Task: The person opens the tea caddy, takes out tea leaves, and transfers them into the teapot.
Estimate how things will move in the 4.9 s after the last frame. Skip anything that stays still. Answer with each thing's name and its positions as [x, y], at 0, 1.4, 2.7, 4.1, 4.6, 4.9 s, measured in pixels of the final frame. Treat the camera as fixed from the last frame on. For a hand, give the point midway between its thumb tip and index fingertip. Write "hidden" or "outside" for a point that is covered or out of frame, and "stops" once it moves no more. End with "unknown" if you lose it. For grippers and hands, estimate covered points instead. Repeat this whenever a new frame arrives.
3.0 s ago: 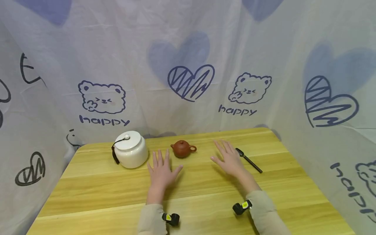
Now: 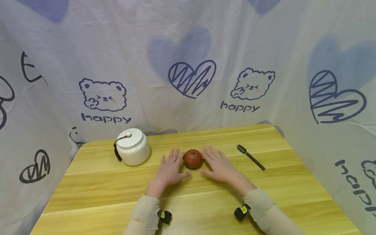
red clay teapot: [193, 160] [199, 167] stops
red clay teapot lid: [193, 154] [199, 161] [199, 162] [226, 158] [226, 162] [226, 163]
left hand: [186, 159] [194, 161] [195, 161] unknown
right hand: [199, 158] [203, 156] [198, 157] [223, 154] [223, 158] [223, 159]

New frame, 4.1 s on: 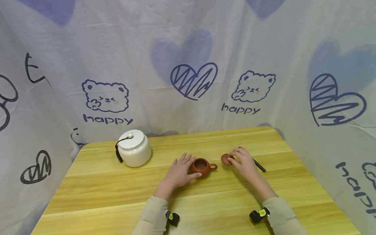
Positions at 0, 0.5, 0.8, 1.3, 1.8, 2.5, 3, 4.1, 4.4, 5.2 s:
right hand: [225, 156] [224, 159] [224, 161] [225, 159] [227, 155] [218, 148] [200, 146] [165, 142] [156, 142] [147, 140]

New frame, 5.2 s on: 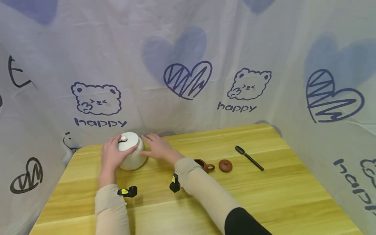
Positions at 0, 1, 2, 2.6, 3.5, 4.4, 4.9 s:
white tea caddy lid with tassel: [127, 141] [126, 140] [109, 147] [93, 166] [104, 177] [108, 180] [104, 183]
left hand: [130, 138] [129, 139] [113, 144] [99, 162] [109, 172] [113, 176] [113, 171]

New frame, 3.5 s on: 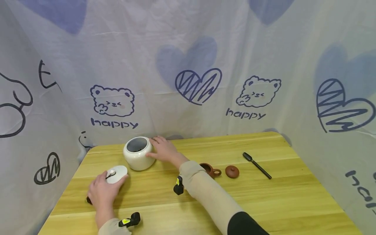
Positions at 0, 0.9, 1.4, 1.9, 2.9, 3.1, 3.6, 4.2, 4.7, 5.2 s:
left hand: [119, 171] [123, 175] [124, 170] [127, 159] [135, 144] stops

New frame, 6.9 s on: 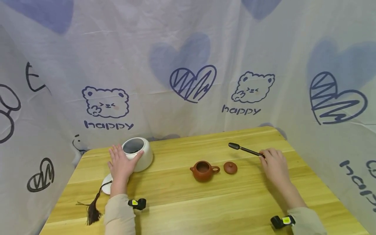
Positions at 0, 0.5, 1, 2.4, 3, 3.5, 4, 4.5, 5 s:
dark tea scoop: [246, 150] [230, 143] [210, 140] [158, 133] [147, 137] [145, 139] [142, 141] [141, 143] [140, 144]
right hand: [254, 154] [240, 145] [221, 140] [170, 130] [159, 133] [155, 134] [151, 136] [145, 139] [144, 138]

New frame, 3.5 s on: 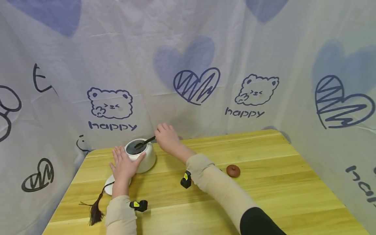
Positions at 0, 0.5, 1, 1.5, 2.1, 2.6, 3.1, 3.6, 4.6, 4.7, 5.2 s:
dark tea scoop: [149, 140] [146, 142] [144, 145] [144, 145] [143, 147] [144, 147] [143, 148] [143, 148] [146, 146] stops
right hand: [158, 135] [154, 137] [148, 140] [147, 139] [144, 142] [147, 141] [146, 142] [145, 143] [151, 140] [152, 140] [155, 139]

